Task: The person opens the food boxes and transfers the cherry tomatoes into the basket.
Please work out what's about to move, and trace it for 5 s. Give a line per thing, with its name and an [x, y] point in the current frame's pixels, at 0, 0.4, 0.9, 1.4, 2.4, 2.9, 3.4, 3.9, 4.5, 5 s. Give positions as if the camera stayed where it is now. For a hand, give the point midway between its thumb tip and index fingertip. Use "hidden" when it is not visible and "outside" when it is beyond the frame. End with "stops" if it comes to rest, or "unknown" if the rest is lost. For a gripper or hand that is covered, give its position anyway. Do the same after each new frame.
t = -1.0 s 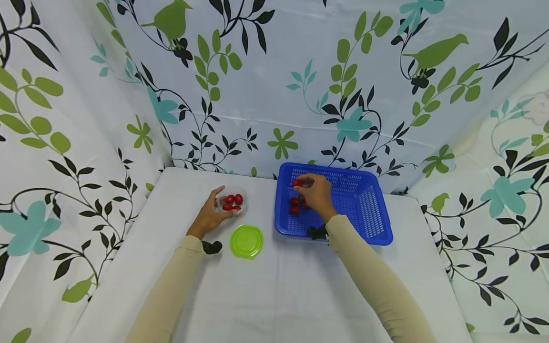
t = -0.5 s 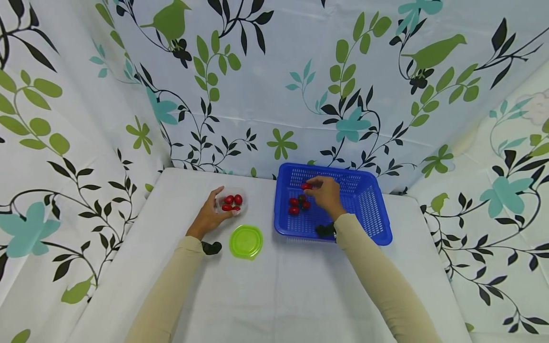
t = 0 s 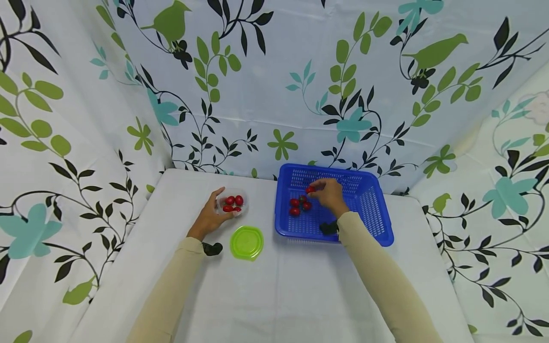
right hand: [305, 191] [307, 195] [308, 197] [308, 198] [276, 176] [253, 182] [235, 190] [226, 197] [221, 203] [219, 204]

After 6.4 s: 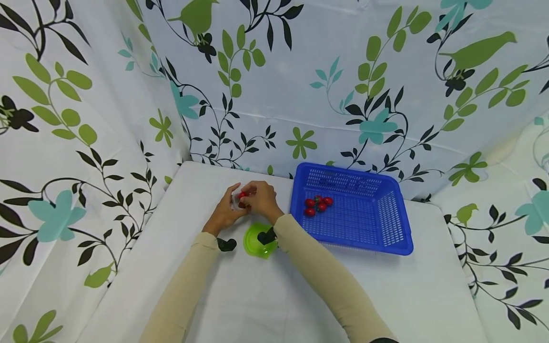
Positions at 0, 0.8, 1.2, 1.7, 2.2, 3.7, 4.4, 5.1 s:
red cherry tomato: [244, 195] [255, 182] [266, 180] [278, 180] [294, 180] [328, 188] [336, 193] [339, 199]
right hand: [237, 195] [250, 182] [259, 179] [273, 179] [288, 180] [322, 188] [331, 193] [332, 200]

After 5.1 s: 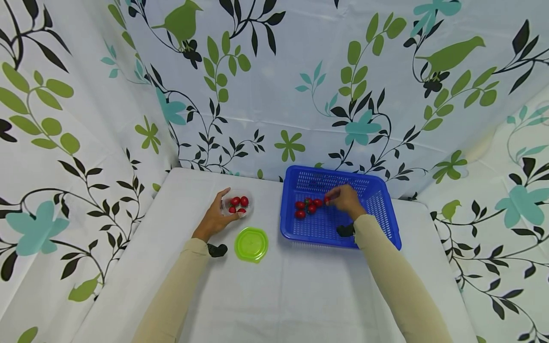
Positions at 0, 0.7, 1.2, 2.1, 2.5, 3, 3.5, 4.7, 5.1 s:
right hand: [322, 201] [322, 204] [319, 190] [275, 182] [257, 184] [244, 189] [237, 193] [229, 201] [226, 203]

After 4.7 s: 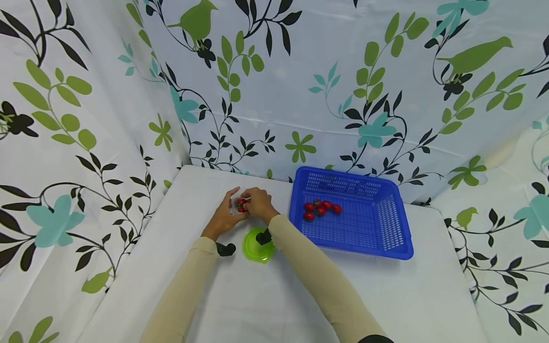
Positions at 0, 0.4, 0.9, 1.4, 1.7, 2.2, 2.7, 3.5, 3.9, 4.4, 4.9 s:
red cherry tomato: [242, 202] [242, 202] [241, 203] [243, 198] [246, 194] [257, 188] [269, 186] [298, 187] [311, 188] [325, 190] [333, 196]
right hand: [239, 200] [235, 202] [233, 204] [237, 197] [242, 194] [252, 188] [265, 185] [293, 186] [307, 188] [321, 191] [328, 197]

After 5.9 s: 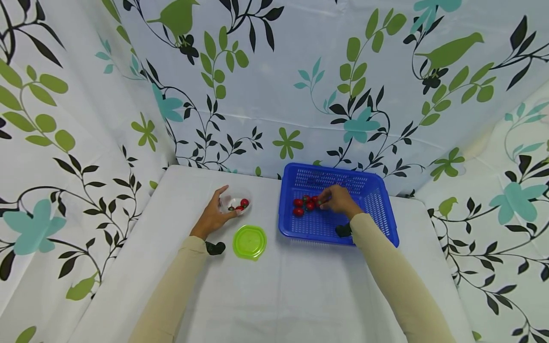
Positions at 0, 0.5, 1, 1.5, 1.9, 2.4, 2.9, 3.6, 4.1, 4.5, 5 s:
cherry tomato with green stem: [231, 209] [231, 209] [231, 209] [231, 209] [231, 209] [231, 209] [231, 209] [231, 209] [231, 207] [233, 205] [239, 195]
right hand: [316, 204] [316, 205] [308, 192] [277, 186] [250, 190] [235, 194] [230, 199] [226, 203] [225, 205] [228, 200] [235, 191]

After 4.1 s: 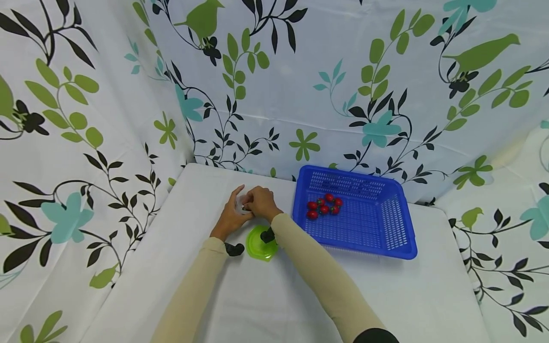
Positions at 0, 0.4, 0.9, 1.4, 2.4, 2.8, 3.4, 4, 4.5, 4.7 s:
cherry tomato with green stem: [245, 207] [247, 205] [254, 195] [269, 191] [297, 191] [309, 192] [326, 193] [342, 198] [345, 200] [346, 202]
right hand: [239, 204] [242, 199] [251, 190] [266, 185] [296, 186] [308, 187] [325, 188] [341, 192] [344, 196] [345, 198]

